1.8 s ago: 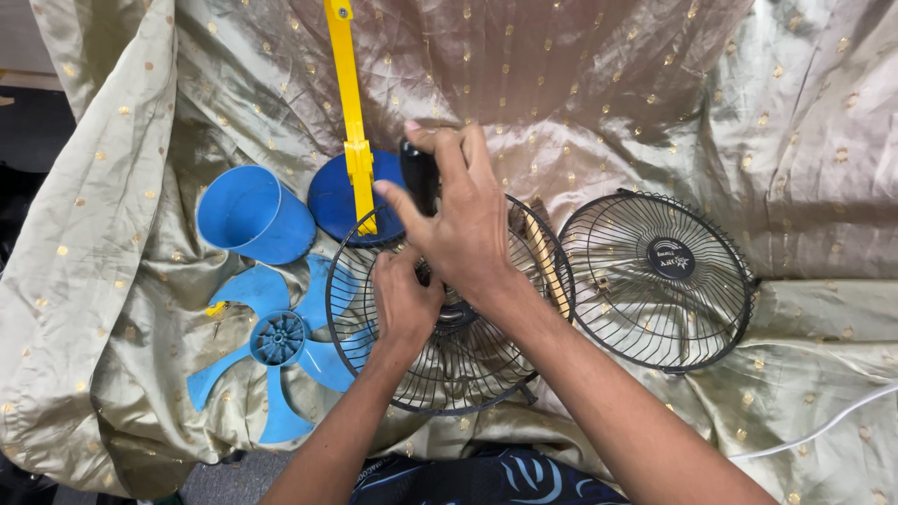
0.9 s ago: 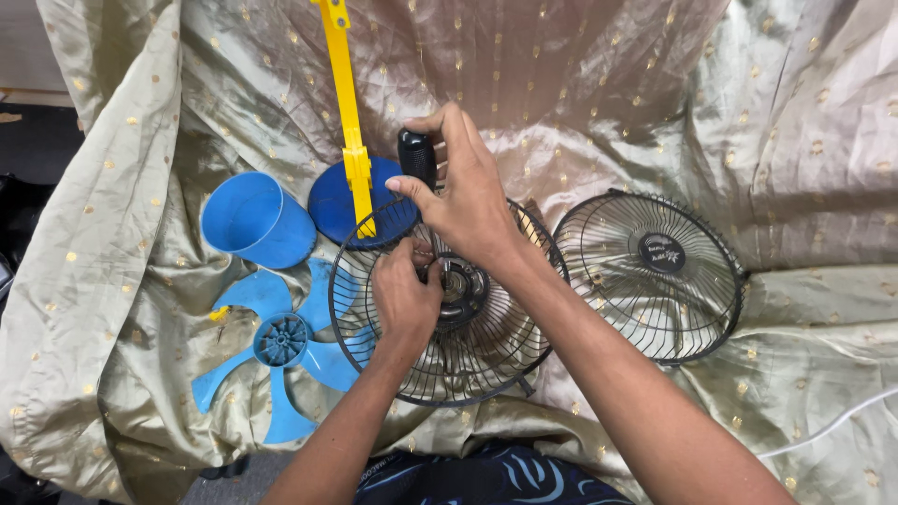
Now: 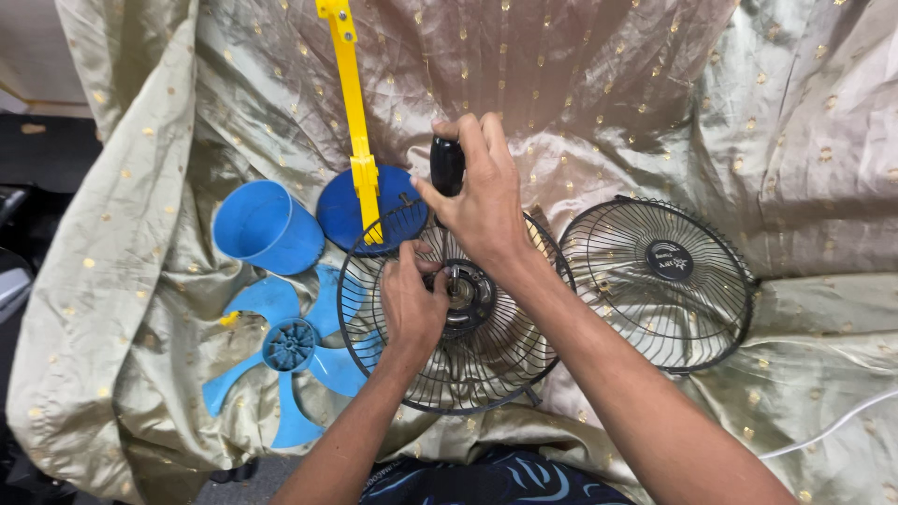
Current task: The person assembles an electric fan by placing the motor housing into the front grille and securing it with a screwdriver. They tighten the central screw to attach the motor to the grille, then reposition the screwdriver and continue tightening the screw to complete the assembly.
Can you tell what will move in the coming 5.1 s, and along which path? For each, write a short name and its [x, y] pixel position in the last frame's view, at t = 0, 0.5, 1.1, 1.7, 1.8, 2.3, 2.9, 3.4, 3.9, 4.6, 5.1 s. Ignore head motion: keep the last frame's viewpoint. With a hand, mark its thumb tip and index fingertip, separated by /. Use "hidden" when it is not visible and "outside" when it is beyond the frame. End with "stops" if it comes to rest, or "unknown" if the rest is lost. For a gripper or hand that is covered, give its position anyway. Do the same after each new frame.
black-handled screwdriver: [448, 178] [428, 177] [423, 188] [421, 187] [421, 187] [436, 184] [429, 179] [432, 173] [436, 176] [441, 171] [454, 172]
left hand: [442, 277]/[427, 250] [443, 279]/[427, 248] [445, 244]/[433, 249] [425, 250]/[438, 235] [429, 245]/[441, 238] [436, 250]/[451, 236] [445, 251]/[453, 237] [442, 280]/[452, 257] [443, 283]/[455, 262] stops
right hand: [414, 181]/[442, 132] [395, 193]/[418, 137] [402, 206]/[415, 156] [395, 202]/[412, 151] [397, 205]/[422, 157] [424, 193]/[439, 137] [414, 196]/[421, 147] [415, 183]/[430, 141] [421, 193]/[424, 134] [422, 183]/[440, 129] [428, 176]/[456, 125]

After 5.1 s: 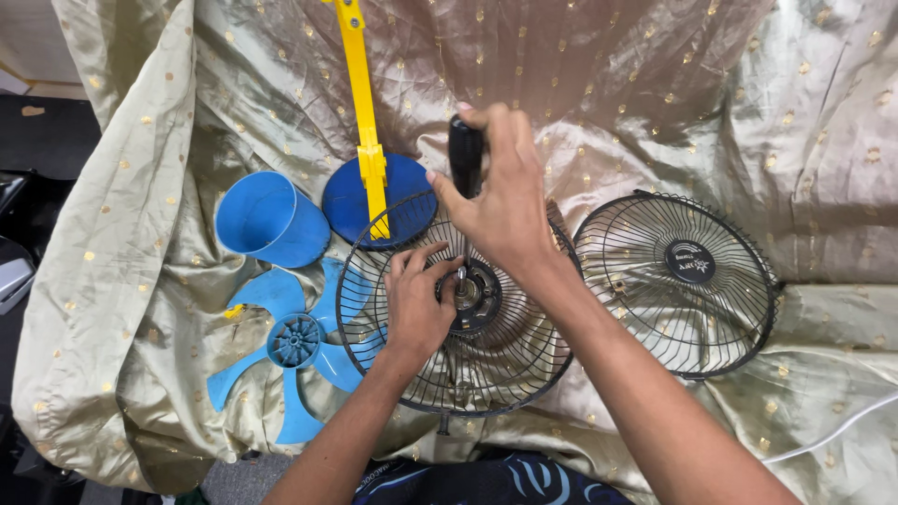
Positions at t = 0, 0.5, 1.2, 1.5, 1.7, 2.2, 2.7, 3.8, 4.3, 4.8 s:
black-handled screwdriver: [466, 171] [457, 172] [485, 176] [484, 170] [483, 172] [502, 171] [482, 176] [473, 183] [464, 180] [485, 180]
left hand: [450, 285]/[460, 264] [449, 284]/[463, 264] [303, 203]/[378, 203] [268, 433]/[366, 242] [384, 385]/[457, 304] [257, 432]/[347, 355] [431, 306]/[427, 267] [462, 286]/[461, 270] stops
right hand: [437, 174]/[470, 120] [433, 187]/[464, 132] [469, 178]/[504, 132] [468, 176]/[499, 121] [468, 181]/[496, 121] [485, 178]/[516, 119] [471, 185]/[500, 129] [441, 205]/[467, 131] [450, 201]/[459, 127] [454, 189]/[488, 133]

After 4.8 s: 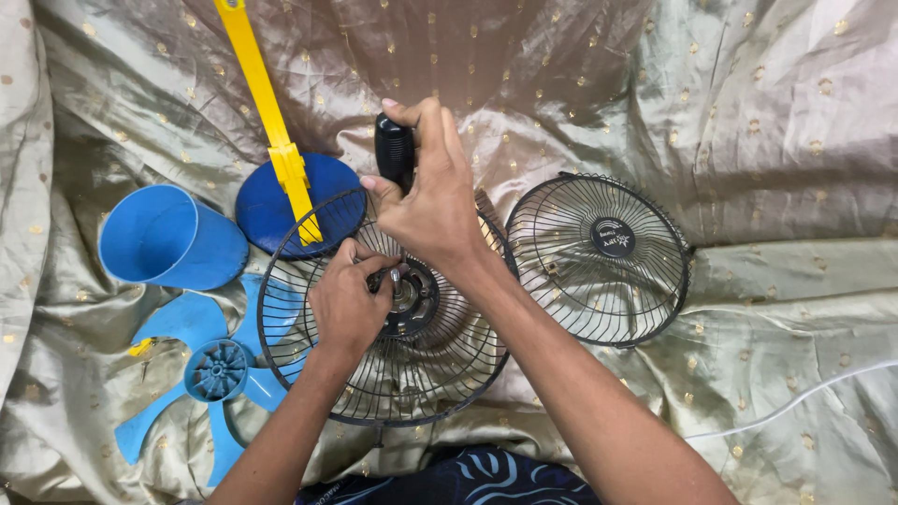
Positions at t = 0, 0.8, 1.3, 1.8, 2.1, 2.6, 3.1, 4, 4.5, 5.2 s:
black-handled screwdriver: [396, 164] [362, 172] [388, 160] [395, 168] [387, 159] [396, 155] [435, 143] [385, 254] [345, 255] [463, 263]
black wire fan grille with motor hub: [396, 299] [394, 305] [393, 301] [387, 302] [387, 300] [386, 293] [395, 290] [377, 309] stops
left hand: [390, 276]/[394, 260] [389, 283]/[389, 264] [387, 280]/[393, 262] [377, 279]/[385, 262] [377, 280]/[384, 263] [379, 297]/[385, 273] [397, 281]/[392, 270] [161, 362]/[155, 342] [148, 336]/[136, 335] [401, 337]/[397, 320]
right hand: [364, 177]/[389, 112] [360, 198]/[357, 127] [358, 177]/[384, 106] [359, 172]/[400, 108] [366, 170]/[394, 103] [373, 170]/[400, 95] [403, 147]/[451, 97] [362, 275]/[364, 257] [320, 272]/[324, 254] [403, 234]/[417, 221]

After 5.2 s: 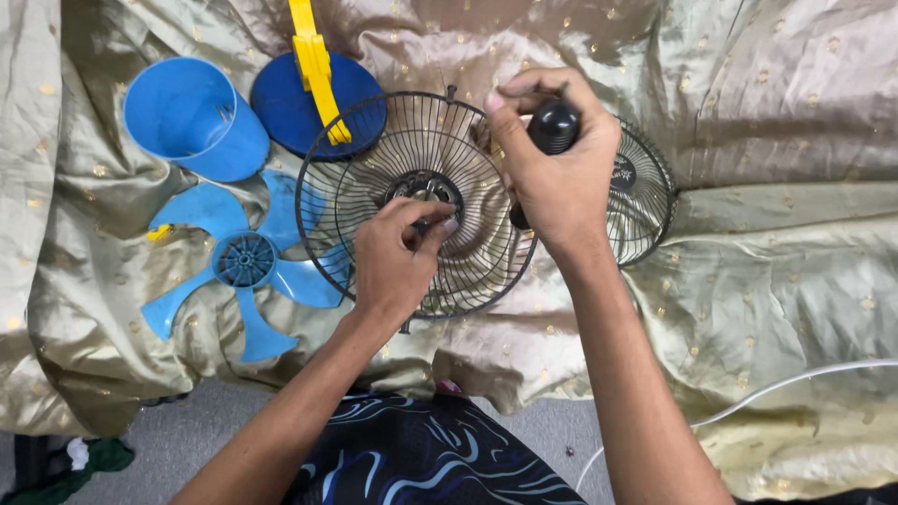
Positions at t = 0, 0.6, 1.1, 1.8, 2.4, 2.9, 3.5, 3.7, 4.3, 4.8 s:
black-handled screwdriver: [547, 140] [488, 247] [498, 234] [385, 199] [382, 225] [378, 240] [394, 240] [354, 254] [237, 229] [281, 215]
small metal screw: hidden [431, 233] [379, 226] [255, 213] hidden hidden hidden hidden hidden [253, 194]
left hand: [451, 227]/[448, 212] [438, 248]/[420, 221] [375, 232]/[374, 221] [253, 213]/[259, 214] [214, 235]/[211, 223] [207, 230]/[209, 208] [212, 233]/[199, 206] [209, 229]/[203, 209] [208, 240]/[200, 227] [266, 184]/[256, 187]
right hand: [495, 106]/[508, 96] [445, 246]/[449, 239] [459, 225]/[473, 254] [351, 201]/[354, 200] [360, 225]/[361, 205] [338, 245]/[343, 224] [362, 250]/[366, 231] [335, 264]/[319, 222] [234, 253]/[227, 210] [247, 221]/[266, 181]

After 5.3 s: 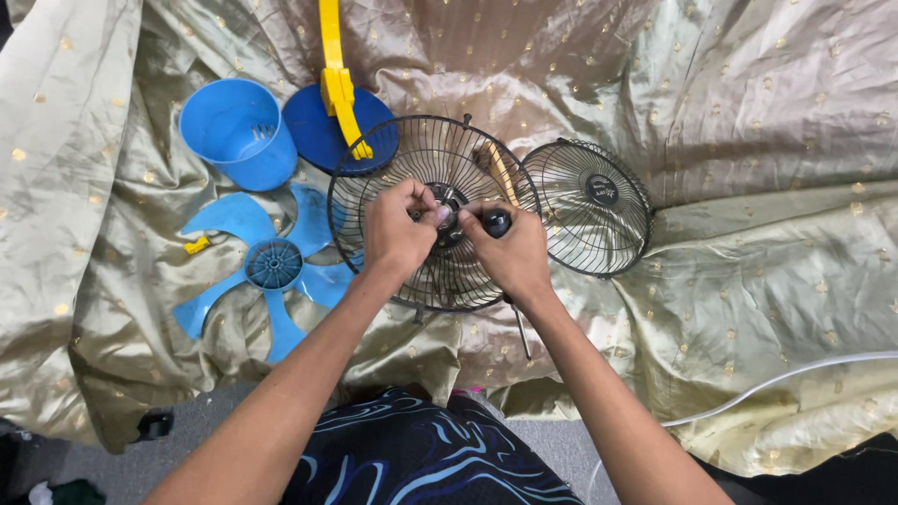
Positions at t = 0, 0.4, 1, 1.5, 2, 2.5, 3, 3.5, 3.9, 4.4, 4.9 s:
black-handled screwdriver: [498, 226] [504, 223] [480, 207] [469, 203] [476, 199] [472, 199] [476, 194] [495, 165] [508, 150] [510, 107] [503, 109]
small metal screw: [452, 212] [470, 218] hidden hidden hidden hidden hidden [464, 164] [461, 152] hidden hidden
left hand: [442, 213]/[429, 208] [450, 226]/[430, 196] [451, 241]/[402, 181] [448, 239]/[400, 179] [456, 232]/[404, 180] [456, 229]/[397, 178] [456, 229]/[400, 181] [451, 217]/[424, 185] [452, 172]/[454, 177] [422, 191]/[424, 181] [424, 192]/[420, 187]
right hand: [464, 217]/[464, 217] [477, 223]/[479, 223] [468, 210]/[470, 202] [458, 208]/[458, 198] [463, 206]/[460, 199] [463, 205]/[460, 198] [463, 200]/[462, 191] [470, 169]/[467, 164] [470, 145]/[467, 158] [498, 93]/[521, 66] [491, 100]/[515, 68]

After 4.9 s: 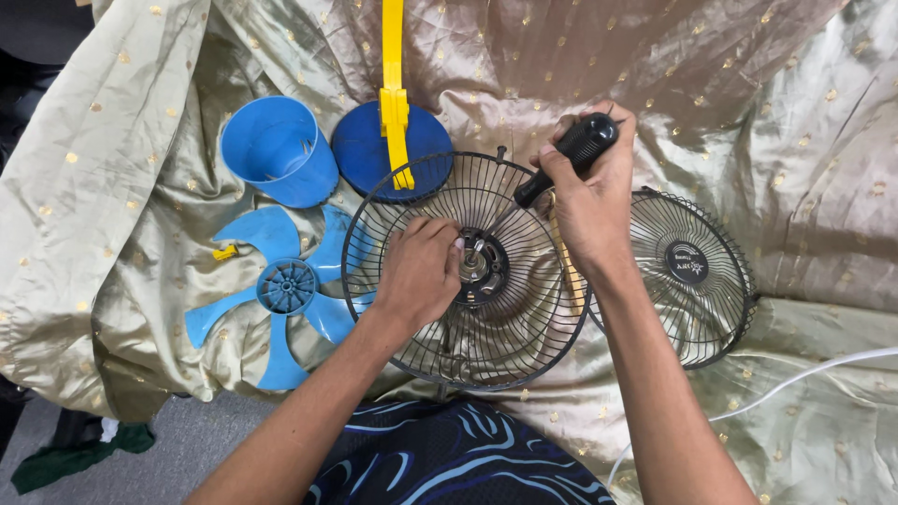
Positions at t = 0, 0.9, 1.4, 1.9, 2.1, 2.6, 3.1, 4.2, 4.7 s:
black-handled screwdriver: [561, 164] [544, 146] [547, 134] [558, 136] [540, 143] [544, 128] [542, 130] [540, 136] [555, 139]
left hand: [458, 246]/[458, 237] [508, 287]/[466, 236] stops
right hand: [547, 151]/[583, 115] [527, 156]/[567, 78] [523, 129]/[558, 96] [540, 113]/[563, 80] [537, 142]/[523, 81] [540, 105]/[543, 46] [519, 123]/[550, 72] [542, 133]/[524, 54] [562, 124]/[549, 71]

